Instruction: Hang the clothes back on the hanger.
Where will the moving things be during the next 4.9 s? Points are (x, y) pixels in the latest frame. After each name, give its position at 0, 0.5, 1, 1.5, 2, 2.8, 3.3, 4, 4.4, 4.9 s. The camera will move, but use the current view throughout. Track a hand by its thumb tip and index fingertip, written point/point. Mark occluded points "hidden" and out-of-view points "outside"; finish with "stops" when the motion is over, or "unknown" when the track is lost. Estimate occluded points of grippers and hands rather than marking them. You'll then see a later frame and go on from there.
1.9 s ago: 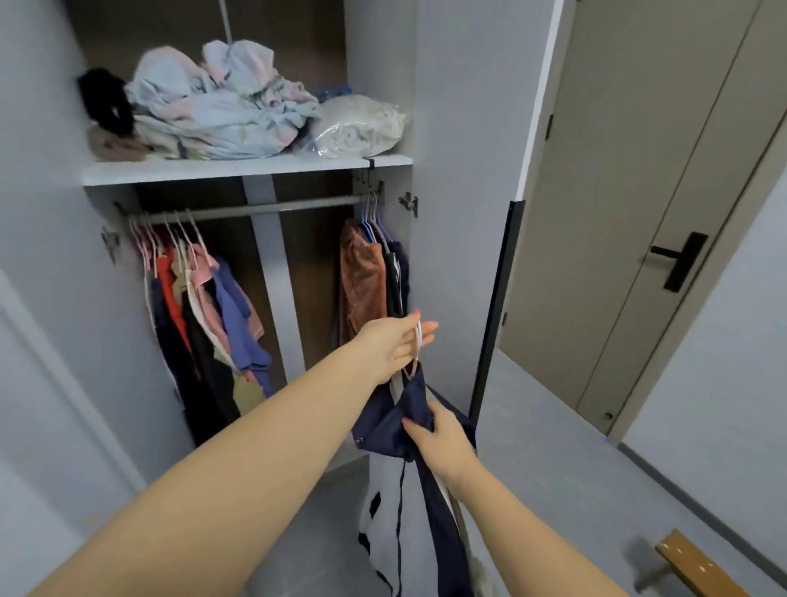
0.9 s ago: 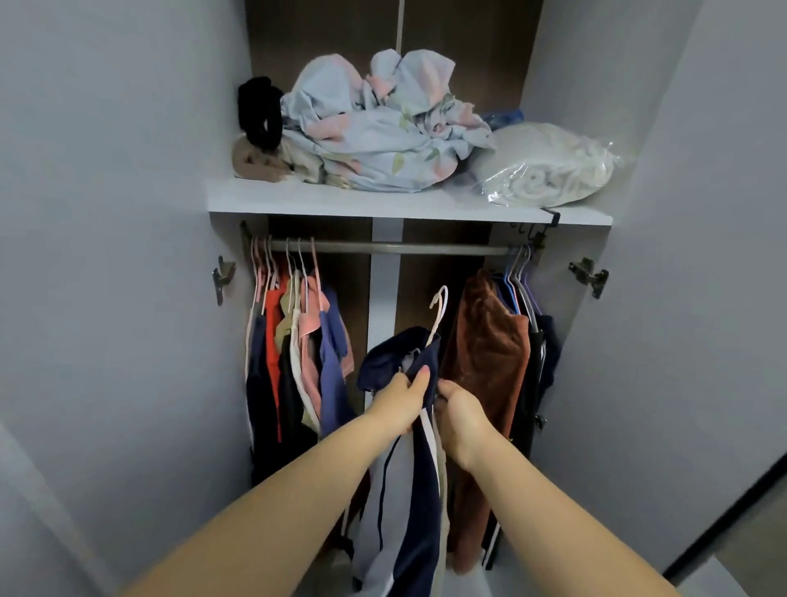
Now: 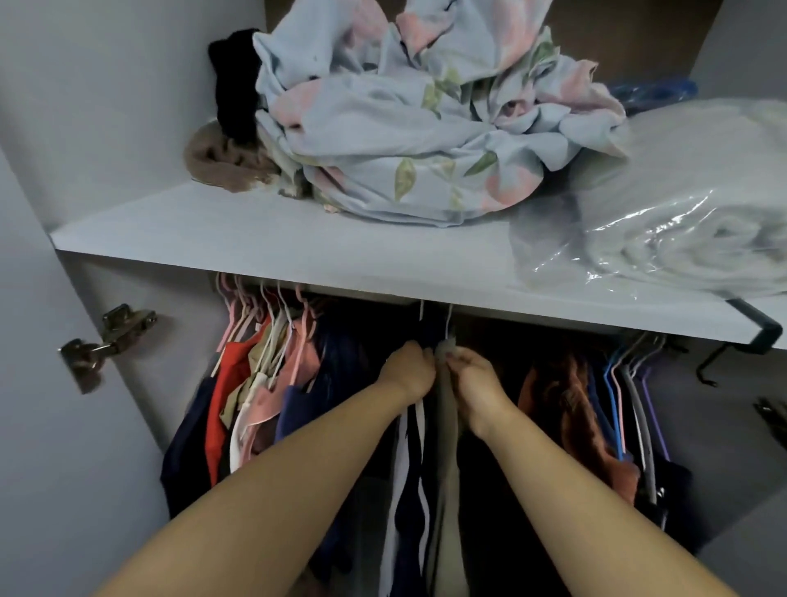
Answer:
navy and white jacket on hanger: (407, 486) (355, 487) (342, 483) (340, 471) (303, 468) (282, 462) (279, 476) (308, 443) (294, 452) (294, 452)
olive green jacket on hanger: (448, 480) (427, 477) (410, 484) (412, 482) (363, 470) (321, 460) (325, 468) (337, 451) (333, 466) outside
left hand: (426, 343)/(422, 353) (376, 365)/(380, 375) (377, 360)/(378, 372) (371, 360)/(373, 373) (320, 358)/(322, 362) (304, 357)/(303, 350) (303, 357)/(304, 358) (307, 368)/(306, 374) (278, 417)/(278, 408) outside
right hand: (448, 358)/(434, 355) (438, 385)/(428, 387) (434, 384)/(428, 386) (431, 387)/(424, 389) (361, 376)/(357, 374) (324, 375)/(320, 376) (328, 377)/(321, 378) (327, 377)/(326, 383) (319, 378)/(323, 387) outside

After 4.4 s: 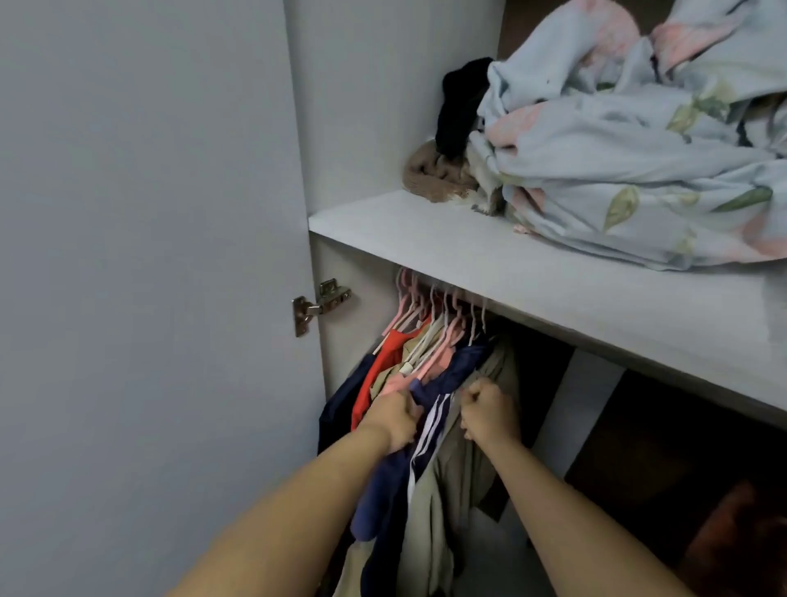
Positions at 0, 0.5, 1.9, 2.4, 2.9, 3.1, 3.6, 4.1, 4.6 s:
olive green jacket on hanger: (453, 480) outside hidden hidden hidden hidden hidden hidden hidden
left hand: (414, 412)/(416, 404) outside unknown
right hand: (459, 390)/(461, 401) (91, 569)/outside unknown

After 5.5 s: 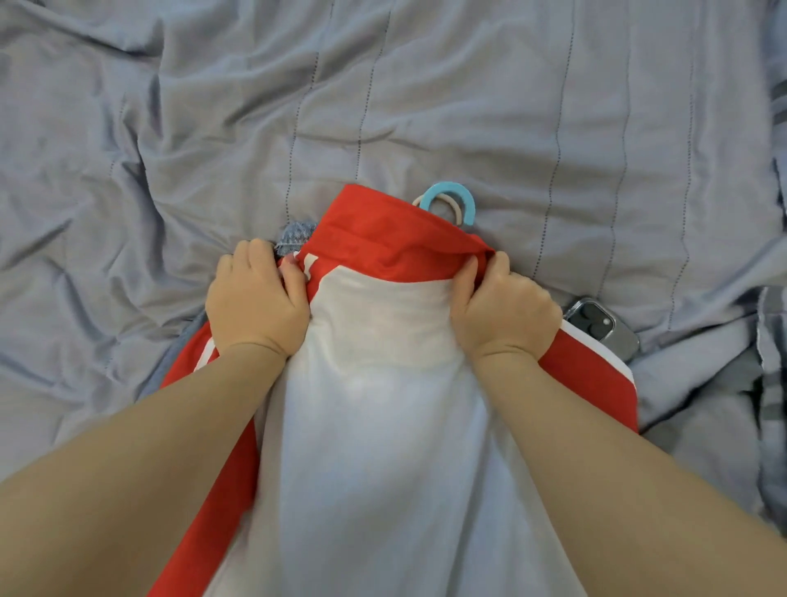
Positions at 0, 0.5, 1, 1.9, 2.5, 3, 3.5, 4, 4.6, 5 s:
red and white jacket on blue hanger: (387, 418) outside hidden hidden hidden hidden hidden hidden hidden hidden
blue denim jacket on hanger: (295, 239) (297, 353) hidden hidden hidden hidden hidden hidden hidden hidden
left hand: (284, 258)/(269, 271) (28, 534)/outside unknown

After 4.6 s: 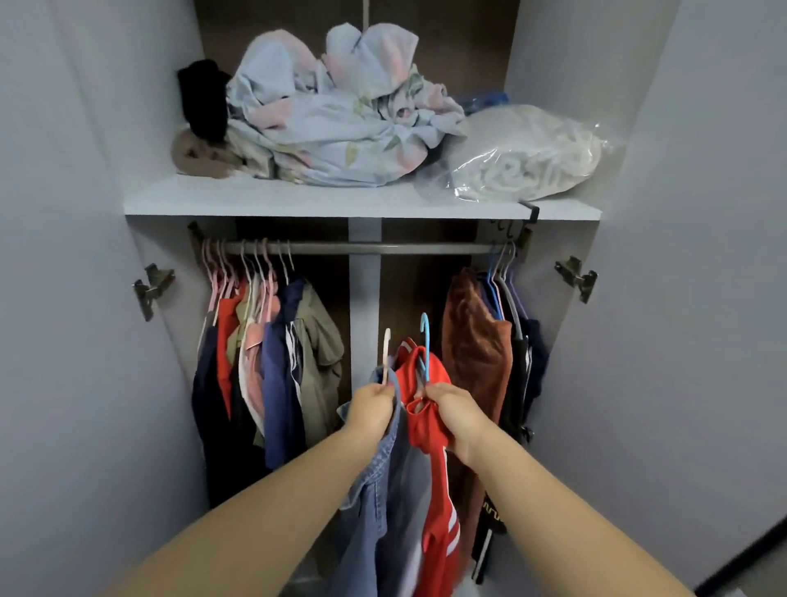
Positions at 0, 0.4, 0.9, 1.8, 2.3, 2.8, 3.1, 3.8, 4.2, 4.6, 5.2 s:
red and white jacket on blue hanger: (427, 486) (401, 371) (410, 340) (393, 351) (399, 353) (389, 346) (379, 348) (359, 348) (329, 357) (322, 368) (328, 359)
blue denim jacket on hanger: (366, 499) (370, 377) (380, 332) (354, 342) (352, 348) (316, 332) (315, 330) (304, 342) (295, 351) (290, 352) (295, 341)
left hand: (389, 386)/(397, 408) (374, 309)/(376, 321) (375, 269)/(376, 271) (360, 296)/(359, 263) (358, 293)/(359, 264) (297, 289)/(290, 268) (305, 288)/(291, 268) (300, 288)/(290, 264) (295, 298)/(291, 267) (301, 285)/(296, 267) (300, 288)/(299, 272)
right hand: (427, 392)/(416, 398) (391, 301)/(384, 304) (397, 279)/(390, 278) (394, 285)/(390, 293) (396, 283)/(391, 292) (394, 284)/(388, 293) (393, 284)/(386, 293) (345, 283)/(345, 290) (326, 293)/(326, 290) (313, 296)/(312, 295) (320, 288)/(312, 298)

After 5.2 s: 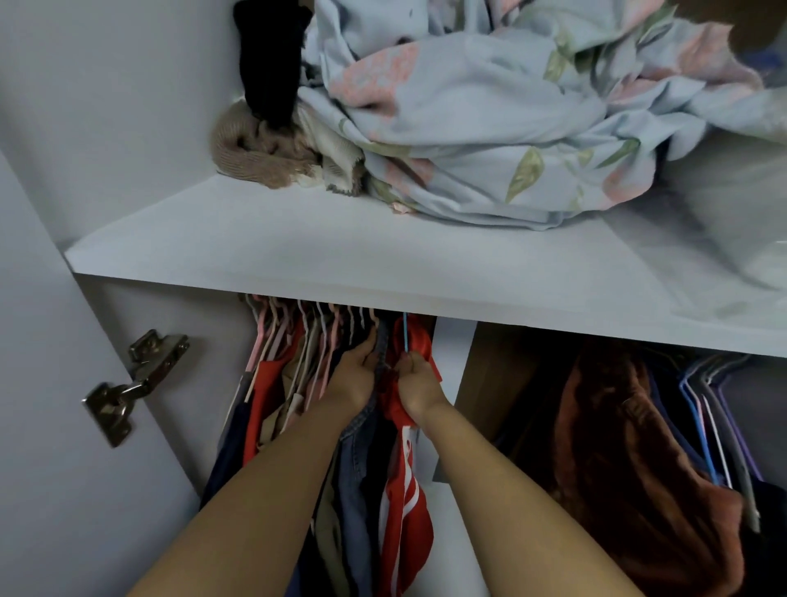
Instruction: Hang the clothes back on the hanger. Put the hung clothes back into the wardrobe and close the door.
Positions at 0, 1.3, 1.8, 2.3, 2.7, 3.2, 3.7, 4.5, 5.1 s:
red and white jacket on blue hanger: (403, 480) (400, 497) outside stops
blue denim jacket on hanger: (357, 474) (355, 497) outside outside outside outside outside hidden hidden
plain white wardrobe door: (61, 418) (61, 418) (61, 418) (61, 418) (61, 418) hidden hidden (174, 305) (255, 226)
left hand: (377, 356)/(378, 326) (373, 372)/(378, 335) (326, 466)/(326, 469) outside outside unknown
right hand: (405, 357)/(391, 366) (407, 359)/(401, 362) (510, 424)/(510, 423) (447, 565)/(436, 538) outside unknown

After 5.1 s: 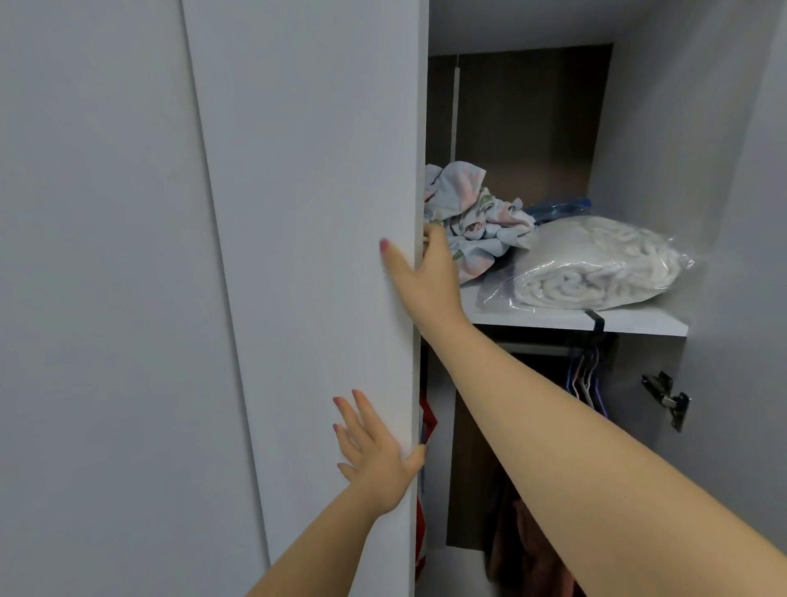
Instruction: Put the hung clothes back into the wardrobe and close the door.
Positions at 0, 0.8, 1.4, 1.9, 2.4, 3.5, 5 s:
plain white wardrobe door: (320, 283) (338, 274) (347, 310) (347, 310) (339, 310) (325, 297) (371, 299)
white wardrobe door with black handle: (744, 332) (744, 332) (744, 332) (744, 332) (744, 332) (744, 332) outside
left hand: (428, 438)/(349, 392) (443, 393)/(378, 370) (435, 385)/(387, 358) (438, 382)/(385, 361) (444, 377)/(385, 363) (449, 408)/(415, 353) outside
right hand: (384, 238)/(401, 233) (437, 200)/(437, 225) (438, 200)/(435, 223) (438, 201)/(436, 226) (439, 200)/(438, 217) (555, 287)/(554, 283) outside

